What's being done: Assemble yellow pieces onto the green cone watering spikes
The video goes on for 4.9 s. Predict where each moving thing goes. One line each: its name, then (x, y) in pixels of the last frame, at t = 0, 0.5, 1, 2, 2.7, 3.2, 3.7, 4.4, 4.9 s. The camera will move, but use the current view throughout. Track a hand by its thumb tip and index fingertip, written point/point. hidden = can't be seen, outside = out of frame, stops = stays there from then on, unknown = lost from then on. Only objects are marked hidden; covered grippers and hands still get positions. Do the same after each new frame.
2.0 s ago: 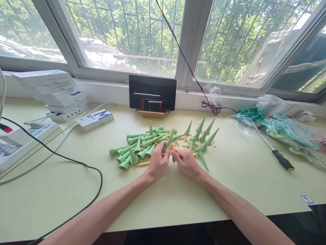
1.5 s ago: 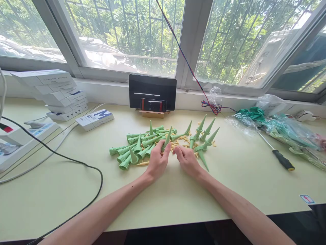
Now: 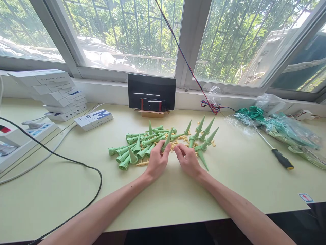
green cone watering spike: (168, 140) (169, 140) (170, 141) (166, 141) (167, 142) (169, 143) (171, 146) (180, 155) (173, 147)
left hand: (172, 145)/(171, 148) (172, 145)/(172, 148) (175, 147)/(174, 148) (173, 145)/(172, 148) (174, 146)/(172, 148) (176, 148)/(174, 149) (178, 152)/(176, 151) (176, 154)/(184, 153) (178, 152)/(179, 149)
right hand: (175, 147)/(174, 154) (174, 149)/(174, 154) (178, 145)/(178, 156) (175, 147)/(175, 147) (175, 146)/(177, 151) (176, 145)/(179, 155) (176, 144)/(182, 157) (174, 145)/(184, 154) (176, 143)/(181, 155)

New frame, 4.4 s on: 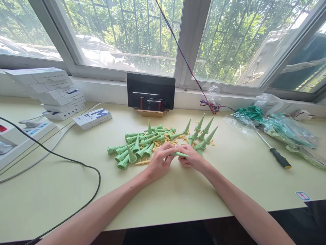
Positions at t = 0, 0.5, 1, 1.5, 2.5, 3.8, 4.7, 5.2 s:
green cone watering spike: (179, 154) (173, 147) (170, 142) (170, 142) (173, 149) (179, 153) (170, 139) (172, 143)
left hand: (176, 153)/(183, 153) (178, 151)/(179, 148) (177, 149)/(176, 147) (178, 150)/(176, 147) (176, 151)/(180, 146) (175, 151)/(182, 151) (174, 145)/(177, 145) (171, 147)/(172, 153)
right hand: (174, 144)/(183, 153) (176, 143)/(181, 154) (177, 143)/(179, 155) (177, 143)/(181, 155) (175, 143)/(185, 152) (173, 145)/(182, 153) (176, 142)/(183, 153) (173, 152)/(181, 160)

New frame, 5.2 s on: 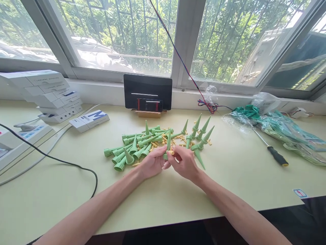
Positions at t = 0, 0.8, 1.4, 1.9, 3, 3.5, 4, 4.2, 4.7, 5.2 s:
green cone watering spike: (169, 144) (169, 142) (169, 141) (168, 141) (172, 138) (175, 139) (177, 141) (178, 141) (180, 137) (180, 140)
small yellow valve piece: (170, 152) (168, 153) (169, 150) (172, 145) (177, 144) hidden hidden hidden hidden hidden
left hand: (168, 148)/(169, 154) (166, 150)/(165, 158) (167, 146)/(170, 149) (169, 143)/(172, 144) (178, 161)/(169, 170) (178, 161)/(169, 170) (177, 160)/(167, 168) (177, 160)/(168, 167) (177, 160)/(168, 167) (167, 146)/(163, 159)
right hand: (170, 153)/(178, 160) (168, 154)/(173, 162) (169, 150)/(175, 158) (171, 147)/(173, 152) (178, 144)/(179, 148) (178, 145)/(179, 148) (177, 147)/(179, 150) (180, 145)/(180, 149) (179, 140)/(182, 141) (164, 158)/(165, 163)

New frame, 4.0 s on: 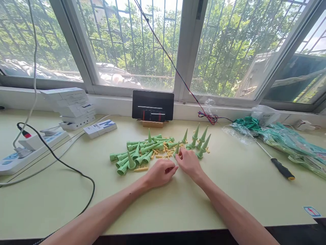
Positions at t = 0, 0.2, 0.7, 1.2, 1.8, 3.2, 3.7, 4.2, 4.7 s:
left hand: (177, 167)/(167, 175) (177, 167)/(168, 174) (177, 167)/(168, 174) (167, 152)/(164, 165) (169, 154)/(166, 166) (169, 155)/(165, 168) (169, 154)/(164, 167) (169, 154)/(167, 166) (169, 153)/(167, 165)
right hand: (178, 155)/(180, 158) (181, 154)/(181, 158) (179, 148)/(183, 150) (164, 166)/(165, 171) (169, 162)/(168, 166) (165, 159)/(160, 149) (167, 160)/(160, 150) (167, 159)/(159, 150) (168, 158)/(161, 161)

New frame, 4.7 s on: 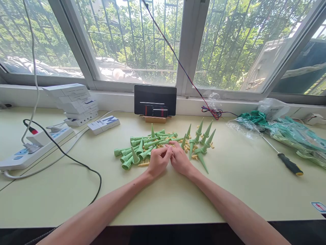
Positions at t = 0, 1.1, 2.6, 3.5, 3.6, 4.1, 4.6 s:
left hand: (172, 148)/(170, 159) (167, 143)/(168, 140) (168, 141)/(169, 143) (167, 140)/(169, 143) (168, 140)/(169, 144) (173, 144)/(171, 144) (170, 142)/(170, 142)
right hand: (171, 153)/(165, 156) (175, 150)/(170, 148) (171, 152)/(172, 153) (173, 146)/(171, 146) (173, 147)/(171, 147) (174, 146)/(172, 147) (175, 144)/(173, 146)

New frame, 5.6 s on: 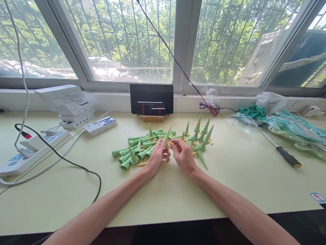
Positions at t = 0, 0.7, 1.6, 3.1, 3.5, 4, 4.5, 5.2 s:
left hand: (167, 140)/(169, 145) (168, 141)/(170, 142) (170, 142)/(172, 138) (171, 143)/(171, 138) (173, 144)/(173, 140) (173, 145)/(174, 140) (168, 142)/(169, 141) (169, 142)/(170, 142)
right hand: (172, 144)/(169, 144) (170, 144)/(169, 145) (173, 142)/(172, 143) (172, 142)/(172, 145) (174, 140)/(174, 149) (174, 139)/(176, 151) (171, 143)/(173, 141) (172, 143)/(171, 138)

